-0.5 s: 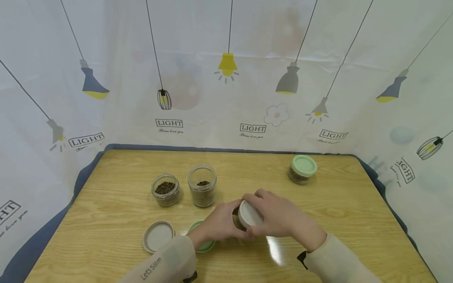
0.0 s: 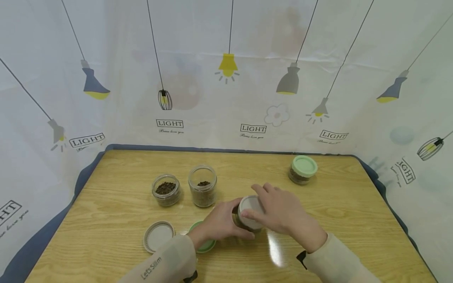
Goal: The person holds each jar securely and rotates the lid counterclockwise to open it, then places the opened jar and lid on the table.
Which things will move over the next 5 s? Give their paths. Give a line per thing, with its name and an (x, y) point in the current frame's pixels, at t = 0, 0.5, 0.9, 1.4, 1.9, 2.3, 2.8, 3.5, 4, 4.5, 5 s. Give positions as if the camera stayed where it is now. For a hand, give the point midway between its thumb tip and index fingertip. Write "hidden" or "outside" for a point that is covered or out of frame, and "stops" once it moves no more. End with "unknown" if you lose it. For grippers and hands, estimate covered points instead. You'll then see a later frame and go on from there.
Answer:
right hand: (246, 198) (246, 207) (247, 211) (246, 198) (246, 207) (245, 209) (245, 200) (245, 208) (245, 194) (246, 206) (246, 207)

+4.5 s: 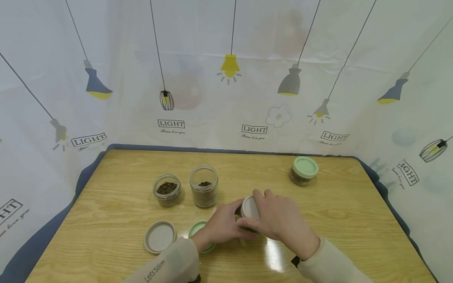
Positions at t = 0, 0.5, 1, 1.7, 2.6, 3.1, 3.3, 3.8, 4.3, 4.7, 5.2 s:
glass jar of coffee beans: (241, 215) (242, 217) (242, 218) (243, 219) (246, 217) (247, 208) (247, 203) (249, 196) (247, 195) stops
beige jar lid: (253, 210) (253, 211) (253, 213) (254, 212) (261, 208) (268, 211) (270, 211) (272, 212) (270, 214) (268, 215) (268, 217)
left hand: (255, 212) (256, 214) (254, 215) (255, 216) (253, 213) (251, 203) (252, 199) (250, 193) (248, 191) (245, 191) (244, 192)
right hand: (247, 207) (247, 207) (245, 209) (246, 208) (252, 203) (259, 205) (260, 205) (262, 206) (260, 208) (258, 209) (257, 211)

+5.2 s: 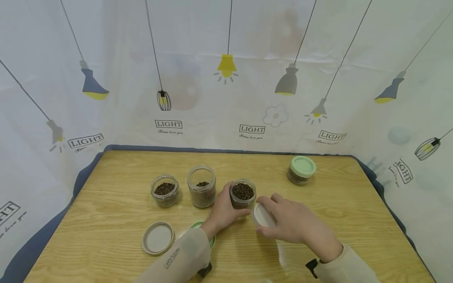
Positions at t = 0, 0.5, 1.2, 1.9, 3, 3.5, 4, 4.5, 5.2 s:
beige jar lid: (266, 217) (263, 218) (258, 222) (255, 227) (245, 231) (244, 233) (244, 233) (250, 235) (250, 235)
left hand: (242, 192) (237, 197) (230, 213) (223, 224) (224, 223) (225, 225) (226, 226) (229, 227) (260, 233)
right hand: (255, 211) (253, 211) (249, 214) (249, 219) (242, 227) (241, 228) (241, 228) (252, 225) (291, 199)

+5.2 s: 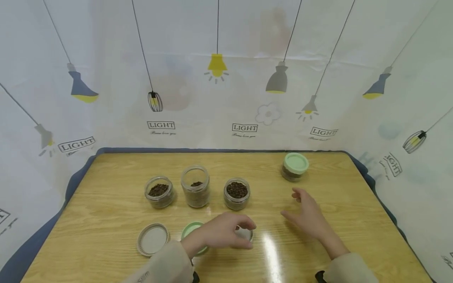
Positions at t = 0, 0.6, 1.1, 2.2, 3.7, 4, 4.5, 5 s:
mint green jar lid: (296, 163) (296, 163) (296, 162) (292, 168) (273, 211) (272, 214) (274, 212) (276, 211)
short glass jar with dark contents: (292, 174) (292, 174) (293, 174) (289, 179) (272, 225) (272, 228) (279, 226) (285, 223)
left hand: (254, 231) (261, 234) (259, 233) (255, 229) (263, 212) (263, 208) (276, 203) (282, 207)
right hand: (285, 196) (297, 172) (292, 169) (287, 171) (269, 212) (268, 214) (270, 212) (273, 209)

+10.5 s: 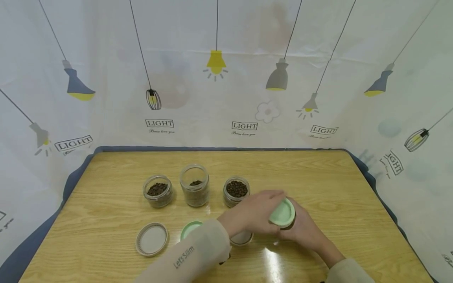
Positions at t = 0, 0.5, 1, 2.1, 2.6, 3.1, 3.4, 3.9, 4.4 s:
left hand: (282, 208) (283, 209) (288, 209) (287, 211) (281, 218) (282, 215) (284, 212) (277, 214) (280, 216)

